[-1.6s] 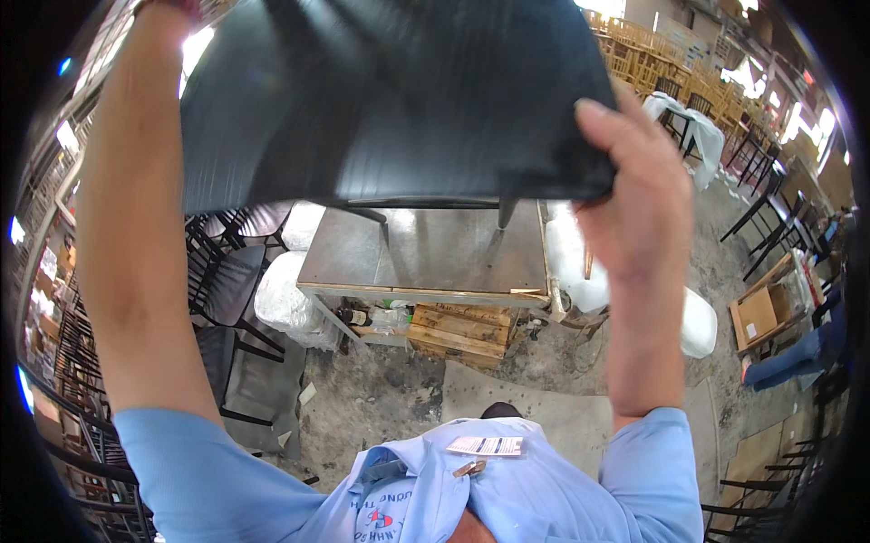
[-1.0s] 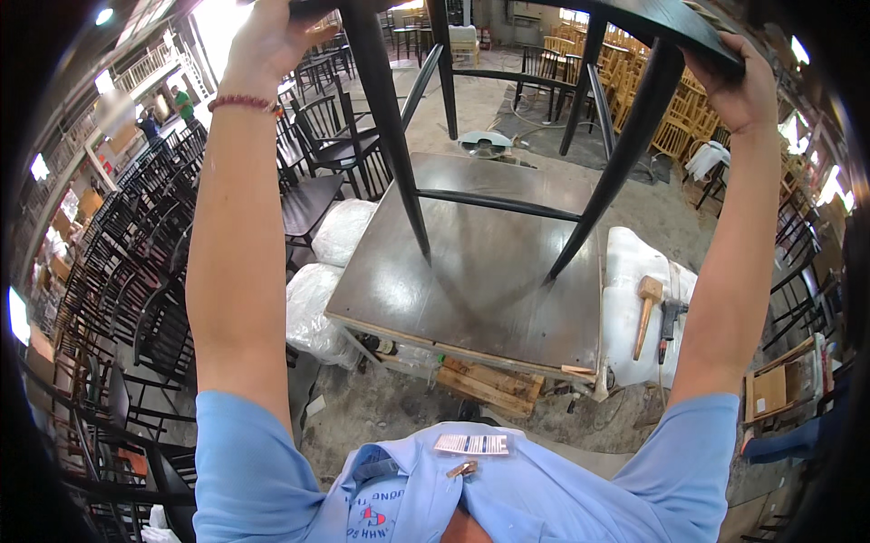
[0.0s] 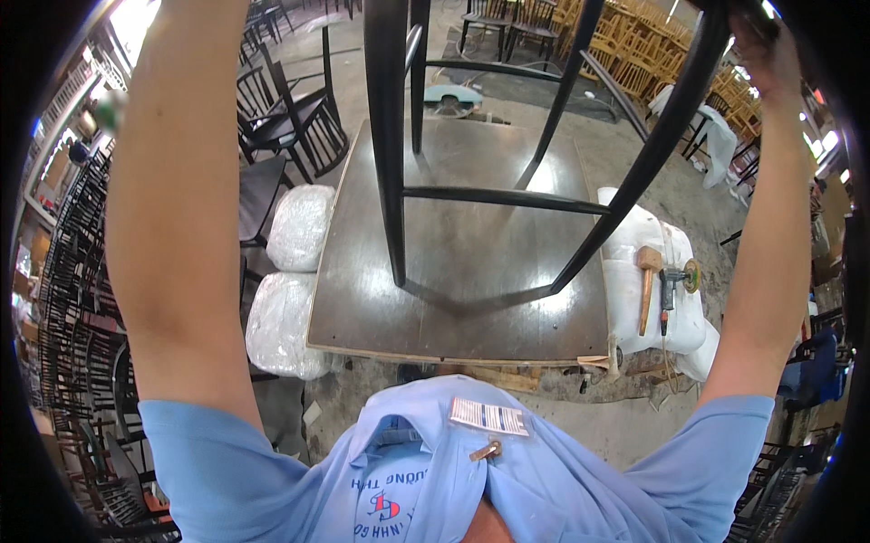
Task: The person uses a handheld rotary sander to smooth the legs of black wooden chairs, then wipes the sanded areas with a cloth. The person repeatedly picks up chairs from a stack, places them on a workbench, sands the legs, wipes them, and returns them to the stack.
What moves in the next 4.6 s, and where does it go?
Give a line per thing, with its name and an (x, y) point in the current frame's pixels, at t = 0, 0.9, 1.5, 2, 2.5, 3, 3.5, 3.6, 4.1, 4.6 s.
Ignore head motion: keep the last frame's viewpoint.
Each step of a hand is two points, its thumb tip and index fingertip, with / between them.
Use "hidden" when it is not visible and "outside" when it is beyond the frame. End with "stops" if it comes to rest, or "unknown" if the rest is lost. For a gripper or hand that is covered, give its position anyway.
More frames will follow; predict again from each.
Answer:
black wooden bar chair: hidden (559, 37) (534, 1) outside (614, 66) (719, 332) (690, 403) (705, 415) (726, 416) (727, 358)

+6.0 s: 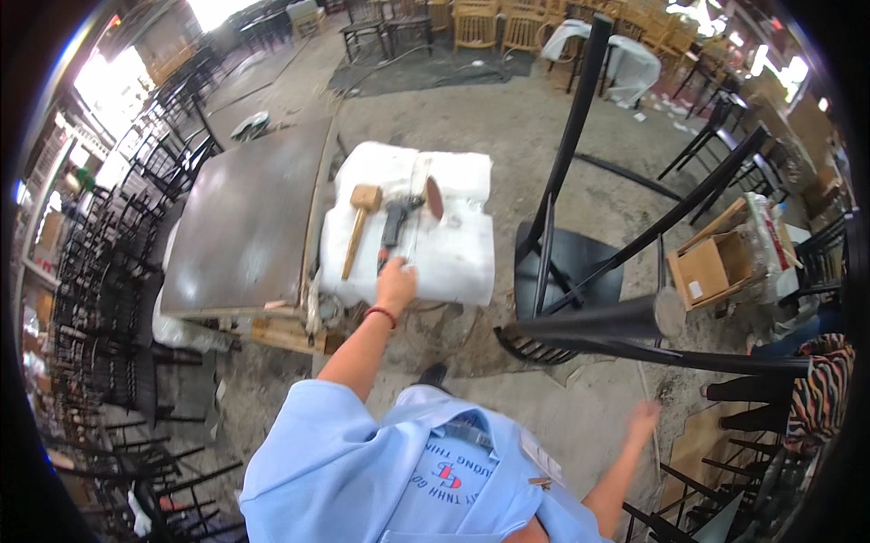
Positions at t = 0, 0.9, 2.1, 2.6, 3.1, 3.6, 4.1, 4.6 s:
black wooden bar chair: (578, 271) (578, 271) (577, 256) (574, 257) (574, 256) (605, 274) (614, 287) (637, 292)
handheld rotary disc sander: (404, 213) (445, 319) (786, 442) (795, 364) (788, 373) hidden hidden (832, 377)
left hand: (418, 269)/(411, 261) (401, 342)/(411, 337) (665, 341)/(667, 310) (652, 358)/(659, 323) (654, 362)/(658, 325) (626, 352)/(634, 300) (776, 382)/(782, 348) (781, 375)/(779, 353)
right hand: (645, 402)/(656, 399) (491, 402)/(493, 389) unknown

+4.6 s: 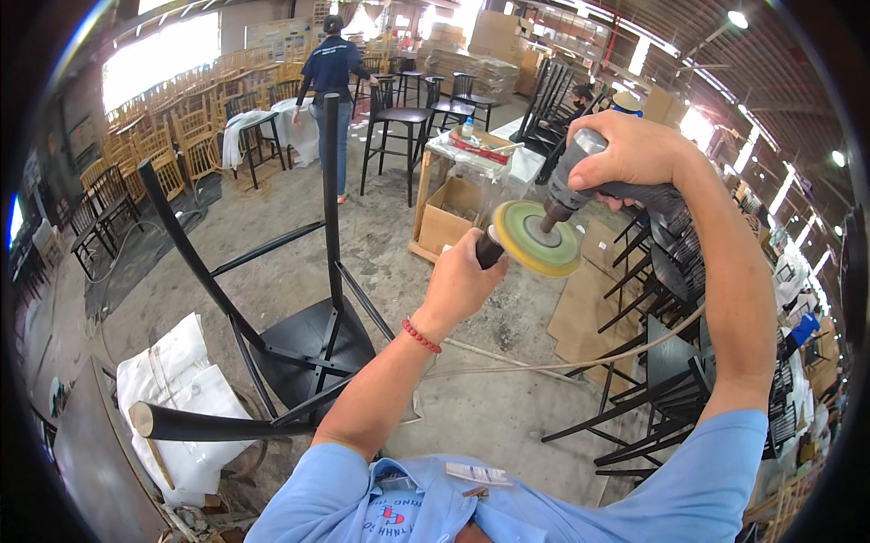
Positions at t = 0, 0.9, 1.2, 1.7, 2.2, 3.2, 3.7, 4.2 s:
black wooden bar chair: (310, 339) (318, 333) (312, 323) (283, 290) (273, 299) (281, 318) (305, 349) (305, 349)
handheld rotary disc sander: (574, 190) (558, 172) (544, 119) (388, 56) (374, 60) (413, 56) (593, 70) hidden
left hand: (508, 260)/(487, 247) (503, 265)/(478, 250) (402, 213)/(384, 198) (357, 124)/(348, 127) (351, 124)/(344, 126) (354, 122)/(345, 126) outside (151, 181)/(142, 176)
right hand: (581, 185)/(583, 164) (572, 176)/(567, 145) (548, 108)/(549, 94) (378, 45)/(391, 42) (359, 51)/(373, 48) (403, 44)/(415, 46) (600, 43)/(598, 51) unknown

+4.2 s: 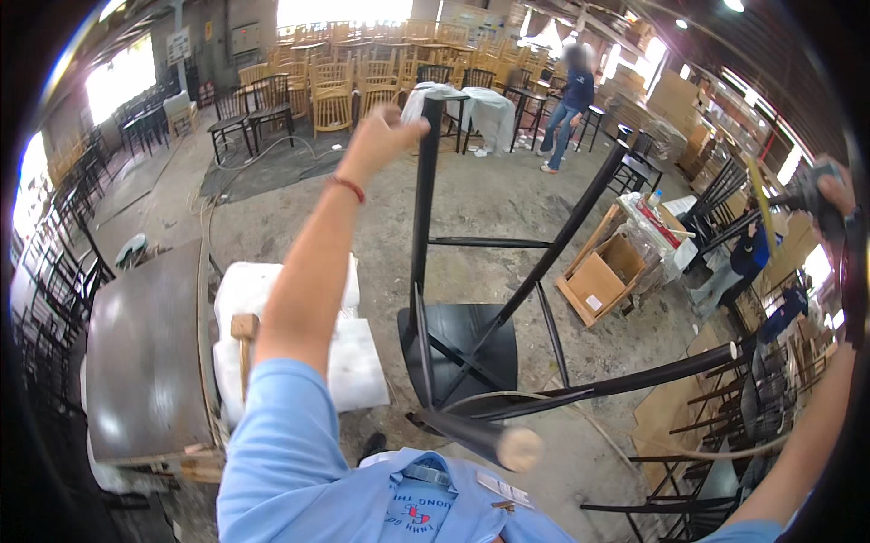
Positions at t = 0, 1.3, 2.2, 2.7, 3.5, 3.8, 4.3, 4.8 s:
handheld rotary disc sander: hidden (480, 57) (635, 57) hidden (384, 470) (316, 382) (288, 346) (282, 341)
rolled off-white cloth: hidden hidden hidden hidden (239, 459) (239, 459) (237, 447) (337, 473)
left hand: (417, 114)/(389, 100) (446, 145)/(437, 148) (452, 151)/(443, 150) (393, 236)/(386, 227) (214, 425)/(215, 425) (225, 456)/(221, 463) (243, 461)/(240, 470) (340, 488)/(335, 470)

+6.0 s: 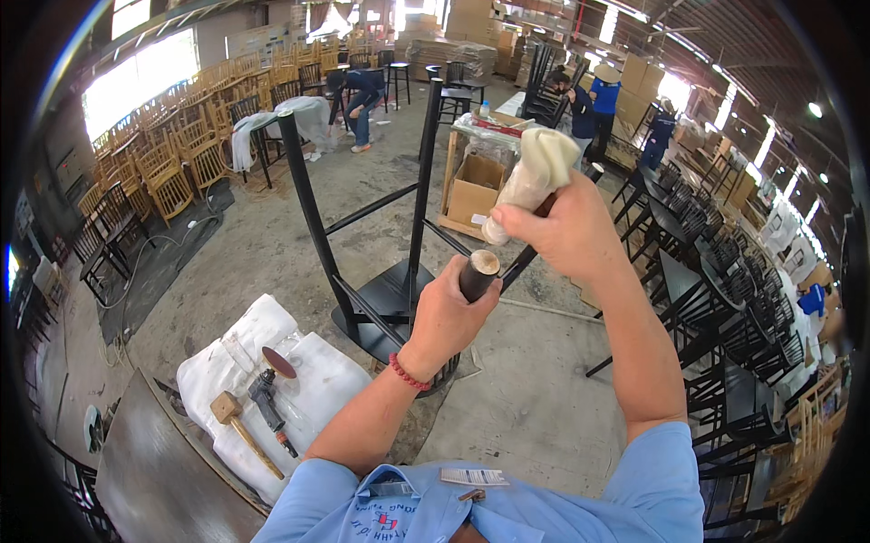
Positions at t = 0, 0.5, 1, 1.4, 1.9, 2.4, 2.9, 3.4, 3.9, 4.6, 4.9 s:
black wooden bar chair: (391, 292) (392, 296) (394, 297) (395, 292) (430, 287) (428, 285) (415, 285) (410, 283) (407, 286) (403, 295) (403, 297)
rolled off-white cloth: (530, 183) (541, 203) (508, 194) (633, 144) (626, 140) (626, 152) (512, 73) (446, 57) (438, 60) (429, 55) (288, 76)
left hand: (499, 283)/(478, 275) (498, 290)/(478, 275) (503, 289)/(483, 278) (499, 299)/(483, 289) (489, 331)/(478, 311) (493, 328)/(484, 307) (500, 328)/(487, 313) (507, 318)/(492, 312) (504, 311)/(491, 308) (515, 310)/(498, 307) (506, 306)/(493, 306)
right hand: (500, 224)/(510, 207) (509, 225)/(518, 211) (489, 234)/(502, 202) (614, 145)/(621, 148) (615, 143)/(620, 143) (613, 156)/(617, 158) (499, 72)/(498, 74) (438, 62)/(442, 57) (433, 64)/(436, 59) (420, 61)/(426, 55) (287, 78)/(285, 78)

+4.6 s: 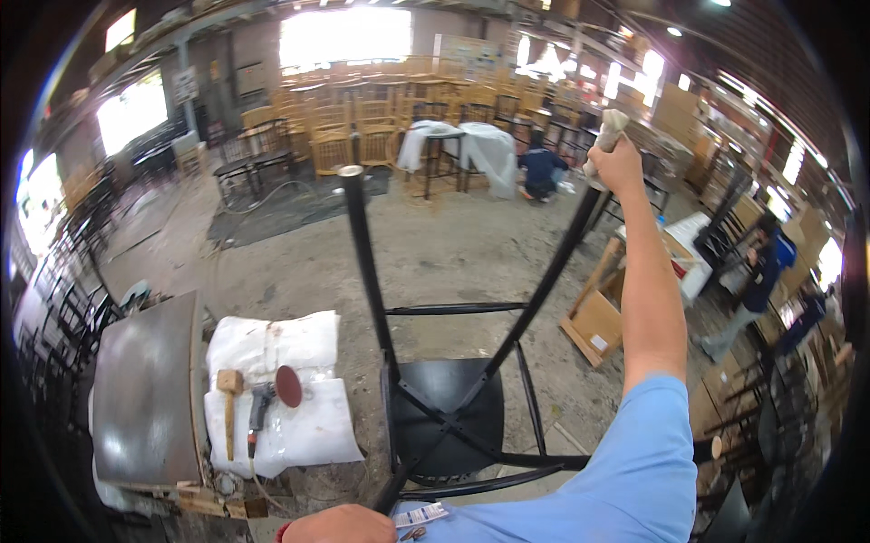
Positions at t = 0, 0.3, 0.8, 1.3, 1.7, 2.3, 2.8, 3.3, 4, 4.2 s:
black wooden bar chair: (446, 405) (447, 405) (452, 403) (458, 375) (441, 409) (441, 409) (441, 409) (441, 409) (475, 416) (461, 416)
rolled off-white cloth: (604, 143) (396, 112) (382, 115) (404, 100) (254, 402) (196, 480) (203, 471) (218, 501) hidden hidden
left hand: outside outside outside outside/(425, 540) (247, 383)/(293, 387) (229, 487)/(224, 488) (227, 482)/(220, 491) (374, 535)/(371, 524) (572, 444)/(566, 433) (557, 372)/(556, 364)
right hand: (589, 147)/(601, 141) (381, 117)/(390, 113) (366, 131)/(379, 116) (390, 118)/(399, 90) (282, 365)/(252, 368) (503, 422)/(516, 400) (523, 500)/(531, 492) outside outside outside

